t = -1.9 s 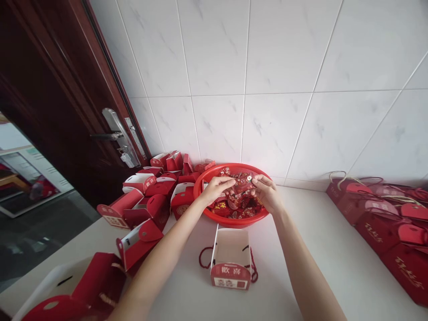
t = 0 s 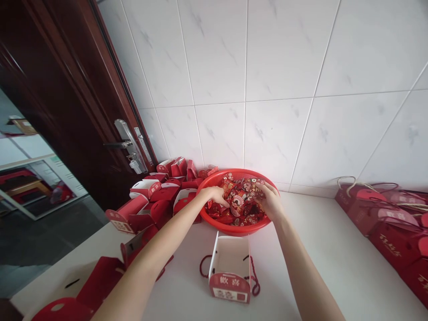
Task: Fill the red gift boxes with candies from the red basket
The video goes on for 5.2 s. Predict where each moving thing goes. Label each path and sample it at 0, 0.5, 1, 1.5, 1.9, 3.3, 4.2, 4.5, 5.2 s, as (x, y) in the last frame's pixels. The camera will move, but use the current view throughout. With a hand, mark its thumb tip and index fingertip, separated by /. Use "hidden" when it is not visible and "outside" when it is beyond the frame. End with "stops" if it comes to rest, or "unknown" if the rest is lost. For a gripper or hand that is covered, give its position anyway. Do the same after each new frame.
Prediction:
handful of red wrapped candies: (255, 187) (256, 187) (256, 188) (260, 187) stops
left hand: (229, 208)/(219, 204) (227, 201)/(226, 199) (233, 197)/(234, 196) (240, 206)/(246, 197) (228, 188)/(234, 179) (243, 180)/(245, 183) (254, 189)/(254, 179) (248, 200)/(251, 199) (235, 191)/(239, 185)
right hand: (254, 183)/(255, 185) (254, 183)/(255, 184) (254, 183)/(255, 184) (258, 181)/(260, 183) (263, 181)/(265, 182) (261, 183)/(262, 183) (253, 184)/(257, 181) (258, 182)/(264, 182) (261, 181)/(262, 181)

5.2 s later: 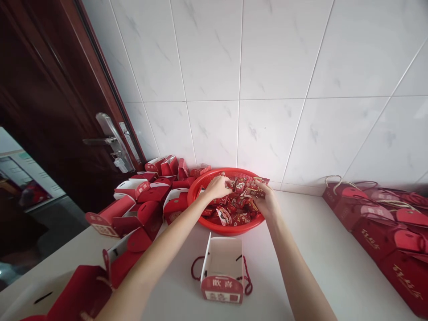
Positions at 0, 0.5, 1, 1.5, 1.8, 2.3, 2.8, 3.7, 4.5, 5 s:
left hand: (228, 190)/(232, 184) (229, 208)/(232, 207) (236, 179)/(234, 179) (238, 185)/(241, 186) (237, 185)/(243, 187) (232, 197)/(238, 199) (242, 197)/(245, 195) (239, 191)/(238, 187) (237, 216)/(232, 213) (233, 223)/(233, 217)

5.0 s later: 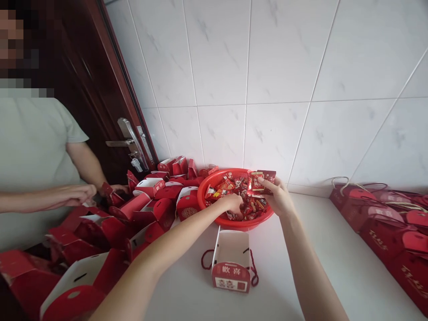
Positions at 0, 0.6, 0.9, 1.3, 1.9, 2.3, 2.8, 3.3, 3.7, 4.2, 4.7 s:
handful of red wrapped candies: (261, 183) (264, 183) (261, 185) (250, 190) (253, 194) (246, 219) (246, 205) (233, 230) (227, 234) (222, 246) (230, 257)
small red and gold wrapped candy: hidden (238, 193) (230, 242) (227, 258) (227, 258) (227, 258) (227, 258) (227, 258) hidden hidden hidden
left hand: (240, 220)/(239, 215) (238, 196)/(240, 192) (230, 225)/(238, 219) (248, 204)/(240, 195) (227, 235)/(227, 242) (230, 274)/(232, 242) (232, 276)/(240, 237) (231, 271)/(246, 225) (223, 268)/(232, 236) (216, 270)/(224, 240) (221, 272)/(227, 240)
right hand: (257, 177)/(257, 176) (258, 179)/(258, 176) (253, 187)/(254, 182) (238, 199)/(241, 191) (241, 201)/(240, 193) (238, 220)/(233, 212) (235, 212)/(235, 208) (236, 232)/(229, 230) (233, 237)/(221, 232) (233, 240)/(224, 244) (247, 242)/(238, 245)

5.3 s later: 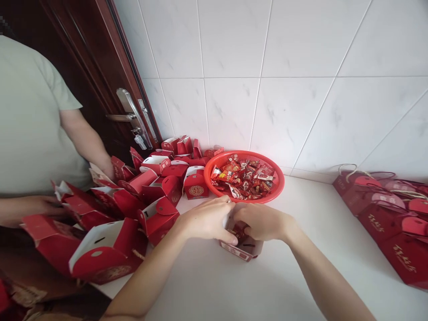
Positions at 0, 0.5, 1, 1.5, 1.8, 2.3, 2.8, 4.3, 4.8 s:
red gift box with white label and cord handles: (241, 236) (242, 248) (237, 256) (238, 264) (238, 265) (241, 253) (241, 252) outside (284, 304)
left hand: (236, 244)/(236, 220) (238, 250)/(239, 223) (238, 248)/(236, 224) (249, 239)/(251, 216) (247, 249)/(245, 236) (244, 230)/(242, 211) (242, 223)/(242, 218) (256, 222)/(260, 208) (299, 231)/(301, 202)
right hand: (249, 231)/(242, 238) (248, 243)/(248, 243) (248, 237)/(238, 246) (245, 235)/(242, 215) (249, 240)/(243, 224) (265, 225)/(262, 214) (269, 225)/(266, 229) (257, 231)/(265, 234) (278, 217)/(279, 212)

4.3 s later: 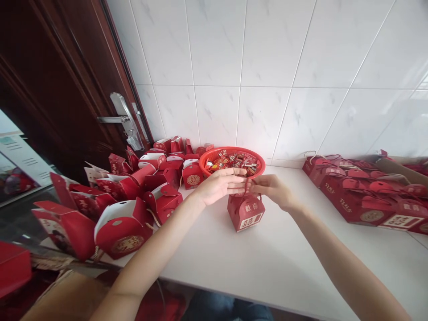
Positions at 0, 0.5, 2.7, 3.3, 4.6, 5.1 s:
red gift box with white label and cord handles: (245, 210) (259, 196) hidden hidden hidden hidden
red gift box with white lining: (164, 202) (164, 202) (164, 202) (186, 208) (227, 209) (228, 209)
left hand: (244, 179)/(246, 173) (270, 177)/(271, 163) (178, 194)/(184, 192) (173, 193)/(181, 189) unknown
right hand: (246, 188)/(251, 192) (259, 177)/(260, 176) (307, 176)/(306, 177) (229, 198)/(225, 197) (247, 196)/(231, 204) (242, 200)/(232, 206)

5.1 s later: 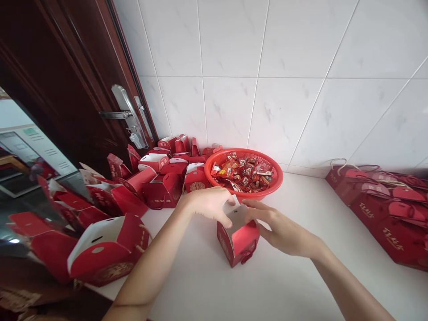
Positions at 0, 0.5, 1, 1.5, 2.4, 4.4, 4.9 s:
right hand: (256, 225)/(243, 233) (255, 224)/(258, 237) (280, 193)/(272, 200) (295, 184)/(287, 196) (276, 160)/(272, 165) (275, 159)/(271, 158) (275, 158)/(274, 160)

